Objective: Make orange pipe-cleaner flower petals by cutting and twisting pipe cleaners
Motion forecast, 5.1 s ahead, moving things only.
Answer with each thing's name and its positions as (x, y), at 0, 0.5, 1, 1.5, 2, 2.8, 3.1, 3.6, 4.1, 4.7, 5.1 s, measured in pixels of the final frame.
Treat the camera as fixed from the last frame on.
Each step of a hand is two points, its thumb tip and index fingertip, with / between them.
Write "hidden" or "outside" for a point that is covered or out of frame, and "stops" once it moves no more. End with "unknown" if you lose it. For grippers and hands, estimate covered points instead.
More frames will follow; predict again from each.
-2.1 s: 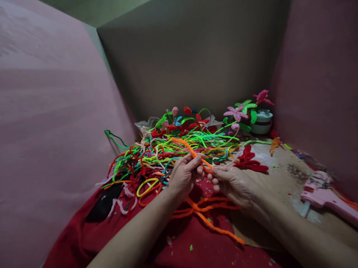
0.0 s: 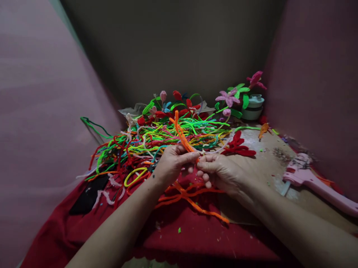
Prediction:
orange pipe-cleaner petal: (190, 149) (188, 147) (189, 147) (189, 149) (190, 154) (191, 152) (192, 153) (195, 153) (197, 153) (196, 159) (199, 158)
left hand: (199, 154)/(199, 160) (195, 148)/(190, 157) (197, 152)/(195, 150) (196, 153)/(195, 150) (193, 147)/(187, 147) (198, 156)/(199, 158) (199, 156)/(200, 159) (199, 155)/(197, 160) (195, 157)/(201, 159) (198, 167)/(194, 173) (197, 159)/(195, 160)
right hand: (194, 166)/(199, 169) (194, 164)/(202, 171) (193, 161)/(196, 168) (198, 164)/(200, 171) (196, 165)/(203, 174) (197, 161)/(194, 168) (198, 163)/(195, 168) (200, 159)/(200, 164) (202, 160)/(203, 165) (202, 168)/(204, 179) (204, 163)/(200, 170)

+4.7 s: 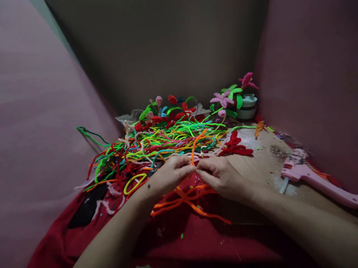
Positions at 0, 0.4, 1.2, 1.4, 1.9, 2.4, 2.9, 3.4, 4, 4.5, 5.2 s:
orange pipe-cleaner petal: (194, 162) (196, 160) (199, 158) (195, 158) (195, 165) (195, 168) (193, 166) (194, 163) (195, 164) (196, 163) (206, 151)
left hand: (196, 169)/(193, 175) (194, 162)/(193, 162) (196, 163)/(197, 165) (192, 162)/(193, 165) (191, 162)/(192, 167) (195, 165)/(193, 171) (192, 159)/(190, 163) (192, 158)/(190, 158) (195, 158)/(195, 166) (201, 162)/(198, 170) (206, 166)/(208, 173)
right hand: (200, 170)/(203, 181) (202, 165)/(198, 172) (199, 165)/(198, 173) (203, 164)/(197, 164) (195, 170)/(199, 181) (197, 172)/(200, 181) (197, 163)/(197, 177) (194, 169)/(198, 179) (192, 168)/(195, 176) (195, 174)/(196, 177) (202, 154)/(204, 158)

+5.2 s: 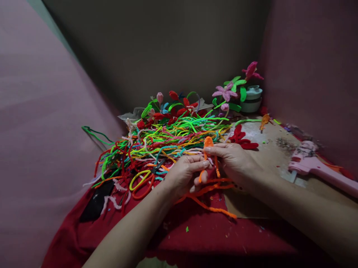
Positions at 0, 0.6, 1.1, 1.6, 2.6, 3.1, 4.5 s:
orange pipe-cleaner petal: (209, 146) (209, 145) (205, 152) (202, 154) (204, 152) (203, 152) (206, 157)
left hand: (210, 161)/(211, 168) (206, 169)/(215, 165) (200, 162)/(203, 160) (201, 166)/(200, 168) (206, 162)/(202, 165) (206, 165)/(202, 163) (209, 169)/(207, 176)
right hand: (205, 149)/(207, 153) (207, 151)/(210, 153) (205, 158)/(209, 162) (204, 161)/(208, 167) (206, 159)/(208, 165) (202, 155)/(204, 162) (204, 150)/(206, 156)

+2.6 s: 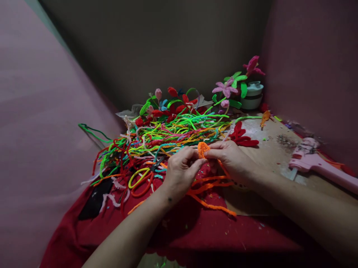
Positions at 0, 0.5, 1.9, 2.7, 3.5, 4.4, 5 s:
orange pipe-cleaner petal: (203, 150) (202, 149) (206, 154) (199, 143) (199, 146) (201, 145) (201, 154)
left hand: (206, 160)/(202, 162) (206, 163)/(201, 160) (208, 167)/(207, 173) (197, 149)/(195, 154) (202, 157)/(200, 157) (203, 156)/(205, 153) (204, 160)/(203, 162)
right hand: (206, 157)/(208, 162) (202, 152)/(203, 159) (204, 147)/(205, 154) (200, 158)/(200, 161) (202, 149)/(209, 157) (203, 148)/(207, 156) (201, 148)/(201, 153)

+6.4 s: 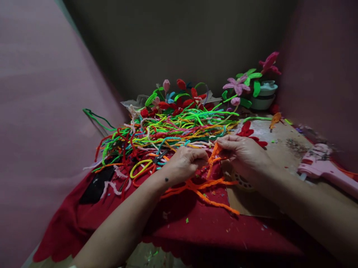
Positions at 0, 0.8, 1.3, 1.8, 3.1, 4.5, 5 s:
orange pipe-cleaner petal: (215, 152) (209, 144) (203, 152) (202, 158) (207, 164) (209, 158) (207, 157)
left hand: (204, 162)/(206, 169) (210, 153)/(208, 158) (204, 146)/(205, 148) (200, 151)/(202, 156) (205, 153)/(201, 162) (209, 152)/(211, 156) (210, 152)/(210, 159)
right hand: (216, 140)/(221, 145) (208, 149)/(203, 148) (201, 157)/(201, 168) (200, 164)/(200, 170) (212, 162)/(210, 164) (207, 163)/(214, 167) (205, 163)/(210, 169)

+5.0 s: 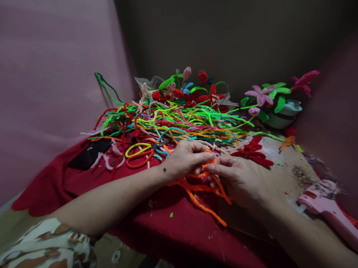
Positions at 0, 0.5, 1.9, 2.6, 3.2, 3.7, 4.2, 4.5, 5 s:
orange pipe-cleaner petal: (211, 159) (214, 165) (212, 161) (227, 148) (225, 148) (223, 146) (215, 156) stops
left hand: (215, 155)/(213, 162) (217, 160)/(215, 162) (214, 154)/(212, 162) (203, 138)/(201, 147) (226, 165)/(219, 174) (220, 153)/(217, 150) (216, 159)/(218, 161) (216, 157)/(218, 161) (219, 160)/(221, 156)
right hand: (207, 165)/(211, 172) (210, 174)/(215, 178) (209, 168)/(217, 176) (221, 150)/(222, 152) (218, 148)/(216, 153) (218, 151)/(218, 155) (212, 163)/(216, 172) (212, 162)/(216, 170) (212, 165)/(217, 174)

